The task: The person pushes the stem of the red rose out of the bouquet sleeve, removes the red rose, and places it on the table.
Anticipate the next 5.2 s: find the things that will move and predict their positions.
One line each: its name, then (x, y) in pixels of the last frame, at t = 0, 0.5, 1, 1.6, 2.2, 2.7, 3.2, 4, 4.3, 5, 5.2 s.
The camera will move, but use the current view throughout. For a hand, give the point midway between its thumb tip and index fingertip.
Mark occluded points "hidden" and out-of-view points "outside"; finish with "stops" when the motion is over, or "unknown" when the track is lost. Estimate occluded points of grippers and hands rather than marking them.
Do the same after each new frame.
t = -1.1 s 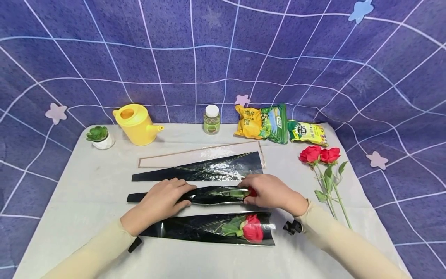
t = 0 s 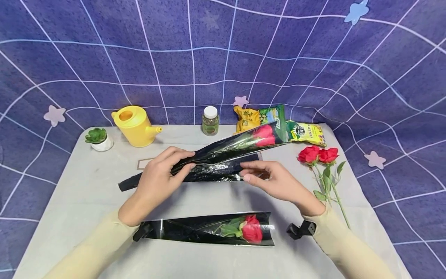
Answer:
black plastic bouquet sleeve: (213, 153) (226, 157) (233, 153) (233, 153) (231, 159) (235, 150) (234, 150) (235, 152) (234, 154) (240, 149) (235, 153)
red rose with long stem: (242, 144) (252, 143) (253, 135) (256, 132) (259, 132) (272, 121) (269, 121) (276, 119) (274, 118) (289, 117) (282, 121)
left hand: (190, 161) (199, 164) (200, 174) (203, 187) (210, 181) (201, 185) (201, 185) (209, 179) (210, 179) (204, 180) (208, 176)
right hand: (238, 171) (245, 146) (246, 144) (243, 149) (229, 163) (246, 140) (245, 143) (231, 155) (225, 162) (237, 153) (230, 159)

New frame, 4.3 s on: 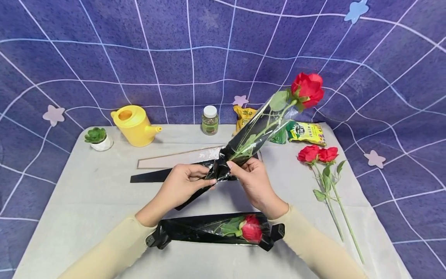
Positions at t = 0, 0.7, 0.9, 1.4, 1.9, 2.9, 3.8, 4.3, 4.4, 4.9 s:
black plastic bouquet sleeve: (233, 153) (239, 149) (234, 153) (223, 162) (224, 168) (223, 167) (224, 162) (218, 163) (217, 163) (214, 162)
red rose with long stem: (274, 118) (289, 116) (282, 121) (271, 130) (275, 134) (281, 132) (278, 132) (276, 131) (275, 131) (270, 135)
left hand: (210, 178) (204, 179) (208, 175) (202, 181) (203, 180) (199, 180) (204, 174) (191, 181) (191, 181) (188, 177)
right hand: (224, 162) (237, 153) (229, 159) (255, 139) (256, 155) (255, 143) (260, 141) (267, 143) (267, 142) (265, 146)

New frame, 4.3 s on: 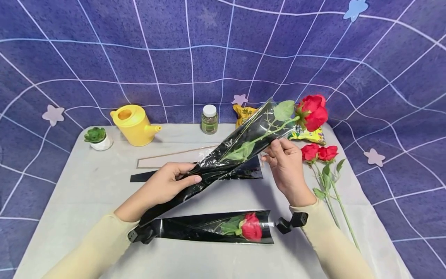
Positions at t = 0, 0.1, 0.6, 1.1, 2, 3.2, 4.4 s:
black plastic bouquet sleeve: (217, 162) (216, 162) (213, 161) (209, 165) (203, 173) (200, 182) (197, 182)
red rose with long stem: (275, 130) (274, 130) (269, 134) (264, 138) (278, 144) (360, 162) (304, 180)
left hand: (190, 180) (191, 180) (187, 176) (186, 178) (180, 179) (181, 177) (169, 185)
right hand: (267, 142) (266, 141) (264, 144) (276, 134) (292, 136) (367, 136) (294, 161)

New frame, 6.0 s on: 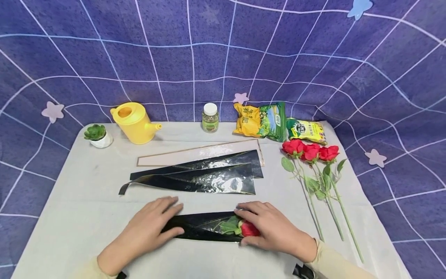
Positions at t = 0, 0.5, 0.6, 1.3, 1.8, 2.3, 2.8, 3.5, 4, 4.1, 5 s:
black plastic bouquet sleeve: (197, 181) (197, 182) (200, 184) (206, 189) stops
black plastic bouquet sleeve: (205, 226) (205, 226) (205, 226) (205, 226) (205, 226) (205, 228) (203, 215) (203, 189) (205, 168) (206, 163) (228, 162)
red rose with short stem: (232, 226) (232, 226) (232, 226) (232, 226) (232, 227) (232, 229) (232, 213) (242, 180) (236, 147) (236, 138) (254, 137)
left hand: (178, 218) (172, 206) (175, 207) (167, 211) (175, 219) (182, 227) (180, 211) (185, 191) (186, 180) (188, 178) (197, 194)
right hand: (233, 225) (241, 201) (244, 199) (232, 226) (231, 227) (231, 228) (238, 214) (248, 173) (244, 171) (242, 175) (246, 157)

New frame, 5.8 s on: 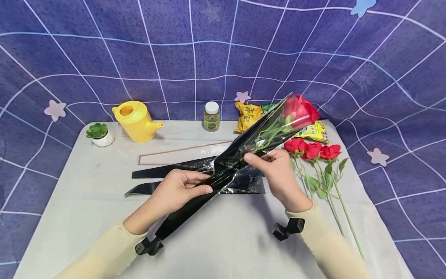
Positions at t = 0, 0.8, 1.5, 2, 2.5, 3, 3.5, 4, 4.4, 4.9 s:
black plastic bouquet sleeve: (226, 167) (232, 157) (222, 173) (229, 159) (223, 164) (224, 166) (222, 172) (219, 176) (220, 171) (218, 168)
red rose with short stem: (273, 132) (263, 128) (261, 135) (278, 126) (261, 128) (261, 133) (258, 133) (265, 136) (271, 135) (274, 136)
left hand: (205, 188) (205, 184) (209, 181) (193, 189) (214, 180) (214, 182) (216, 180) (214, 179) (207, 186) (205, 183)
right hand: (243, 156) (252, 153) (232, 167) (247, 154) (238, 158) (249, 152) (237, 162) (234, 165) (241, 162) (246, 158)

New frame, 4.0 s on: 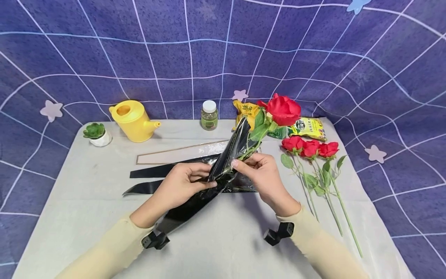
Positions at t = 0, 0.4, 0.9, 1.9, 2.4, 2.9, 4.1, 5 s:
black plastic bouquet sleeve: (216, 175) (217, 170) (215, 167) (199, 177) (197, 180) (197, 181) (200, 200) (201, 206)
red rose with short stem: (261, 134) (267, 133) (271, 134) (252, 145) (248, 152) (252, 154) (294, 171) (287, 176)
left hand: (211, 178) (204, 185) (202, 182) (200, 175) (194, 182) (195, 183) (194, 201) (199, 206)
right hand: (231, 164) (238, 161) (243, 156) (258, 145) (254, 149) (253, 149) (294, 161) (283, 169)

